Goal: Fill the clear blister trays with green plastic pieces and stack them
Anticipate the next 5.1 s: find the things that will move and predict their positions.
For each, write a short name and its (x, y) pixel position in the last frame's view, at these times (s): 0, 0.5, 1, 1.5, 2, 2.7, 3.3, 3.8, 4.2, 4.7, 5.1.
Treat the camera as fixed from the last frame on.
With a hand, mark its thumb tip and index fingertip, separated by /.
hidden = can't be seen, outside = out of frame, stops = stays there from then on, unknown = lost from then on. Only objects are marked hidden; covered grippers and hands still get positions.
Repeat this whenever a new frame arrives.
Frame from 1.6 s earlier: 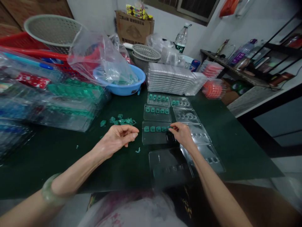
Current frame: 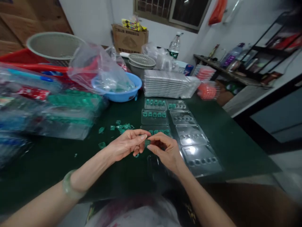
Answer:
green plastic piece: (147, 143) (184, 135) (164, 174) (166, 175) (167, 174) (157, 163) stops
green plastic piece: (137, 153) (130, 140) (155, 174) (156, 176) (158, 175) (150, 164) stops
green plastic piece: (102, 145) (102, 145) (102, 145) (102, 145) (102, 145) (103, 147) (104, 149) (140, 167) (175, 166) (164, 162) (163, 163)
clear blister tray: (166, 170) (166, 170) (170, 167) (170, 171) (170, 170) (163, 161) stops
left hand: (147, 136)/(151, 135) (133, 136)/(133, 132) (153, 183)/(158, 171) (157, 190)/(157, 173) (153, 179)/(154, 168) (113, 143)/(117, 137) (107, 145)/(106, 146) (142, 165)/(138, 168) (146, 160)/(148, 161) (142, 163)/(144, 164) (124, 139)/(125, 135)
right hand: (151, 146)/(150, 141) (187, 136)/(184, 133) (169, 178)/(163, 175) (170, 178)/(165, 175) (172, 176)/(164, 176) (159, 165)/(152, 157) (142, 162)/(136, 154) (145, 173)/(137, 165) (178, 171)/(174, 166) (167, 163)/(164, 161) (165, 165)/(162, 162)

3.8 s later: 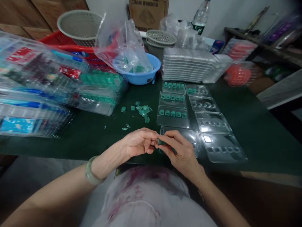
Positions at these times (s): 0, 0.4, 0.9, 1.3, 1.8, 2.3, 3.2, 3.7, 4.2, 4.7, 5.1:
green plastic piece: (159, 141) (191, 146) (179, 142) (178, 143) hidden hidden (179, 143) stops
green plastic piece: hidden hidden hidden (141, 113) (157, 128) (181, 148) (186, 144) stops
green plastic piece: (133, 108) (133, 108) (133, 108) (133, 108) (133, 108) (133, 108) (133, 108) (132, 108) (170, 144) (189, 153) (196, 144)
left hand: (161, 139)/(158, 141) (165, 136)/(166, 137) (160, 139)/(161, 140) (142, 116)/(143, 113) (155, 129)/(156, 127) (185, 147)/(185, 146) (132, 108)/(131, 105) (133, 109)/(134, 107) (174, 149)/(177, 135) (192, 156)/(194, 147) (156, 120)/(156, 116)
right hand: (164, 146)/(157, 138) (195, 150)/(191, 145) (183, 143)/(180, 141) (180, 144)/(177, 142) (170, 141)/(168, 128) (187, 151)/(185, 147) (192, 145)/(187, 142) (193, 146)/(187, 138) (177, 153)/(173, 143) (196, 158)/(195, 152) (200, 146)/(198, 143)

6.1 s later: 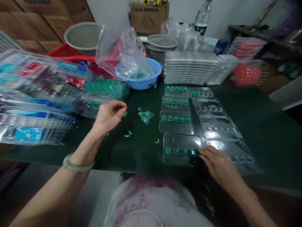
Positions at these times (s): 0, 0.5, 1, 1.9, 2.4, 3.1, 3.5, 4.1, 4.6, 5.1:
green plastic piece: (140, 109) (137, 109) (189, 157) (222, 155) (219, 155) (210, 153) (207, 152) (211, 154) (213, 153) (215, 152)
green plastic piece: (126, 114) (126, 114) (126, 114) (126, 114) (126, 114) (126, 114) (126, 114) (126, 114) (129, 115) (167, 142)
left hand: (128, 109)/(128, 107) (138, 109)/(140, 108) (193, 155)/(185, 161) (147, 120)/(146, 118) (141, 120)/(140, 117) (137, 119)/(136, 115) (135, 118)/(134, 116) (121, 112)/(122, 111) (131, 115)/(132, 113) (172, 135)/(169, 141)
right hand: (204, 155)/(198, 153) (200, 155)/(195, 144) (193, 164)/(189, 152) (230, 160)/(224, 151) (228, 161)/(220, 149) (215, 157)/(210, 150) (211, 153)/(207, 152) (213, 155)/(214, 156) (217, 153)/(217, 146) (171, 146)/(167, 144)

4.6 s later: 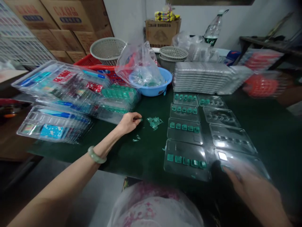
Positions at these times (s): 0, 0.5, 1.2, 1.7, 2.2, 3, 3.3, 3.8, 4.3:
green plastic piece: (140, 120) (178, 150) (184, 149) (184, 149) (196, 163) (245, 173) (237, 169) (235, 166) (238, 167)
left hand: (141, 120)/(143, 118) (183, 143)/(179, 149) (184, 152)/(185, 150) (186, 150)/(187, 152) (200, 164)/(198, 171) (213, 175)/(208, 176) (193, 159)/(193, 157) (189, 156)/(189, 155) unknown
right hand: (229, 167)/(229, 159) (182, 155)/(178, 152) (189, 153)/(188, 155) (193, 157)/(190, 147) (202, 172)/(199, 159) (247, 181)/(242, 172) (243, 171)/(239, 166) (236, 164)/(241, 172) (244, 172)/(235, 164)

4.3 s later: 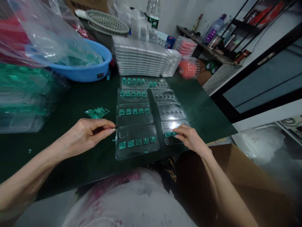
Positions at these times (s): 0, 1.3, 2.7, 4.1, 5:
green plastic piece: hidden (91, 121) (119, 133) (117, 139) (122, 138)
right hand: (177, 135)/(172, 132) (111, 129)/(103, 121) (122, 137)/(122, 134) (123, 138)/(125, 136) (129, 136)/(129, 132)

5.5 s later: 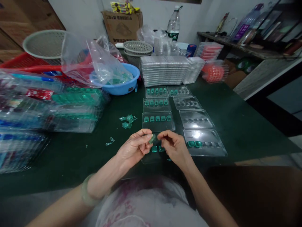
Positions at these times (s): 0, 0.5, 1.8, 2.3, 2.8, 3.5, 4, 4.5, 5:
green plastic piece: (153, 138) (171, 145) (207, 143) (206, 144) stops
green plastic piece: hidden (123, 118) (123, 118) (123, 118) (123, 118) (119, 117) (146, 132) (154, 135) (178, 143)
left hand: (152, 137)/(151, 133) (173, 141)/(173, 139) (156, 141)/(158, 137) (191, 176)/(198, 171) (157, 143)/(166, 137) (118, 120)/(120, 118) (143, 137)/(145, 134) (153, 135)/(150, 138) (179, 135)/(178, 136)
right hand: (162, 140)/(159, 139) (173, 149)/(172, 146) (214, 145)/(207, 136) (208, 145)/(205, 143) (210, 144)/(208, 134) (149, 139)/(145, 131) (147, 136)/(147, 134) (155, 140)/(155, 134) (186, 145)/(186, 141)

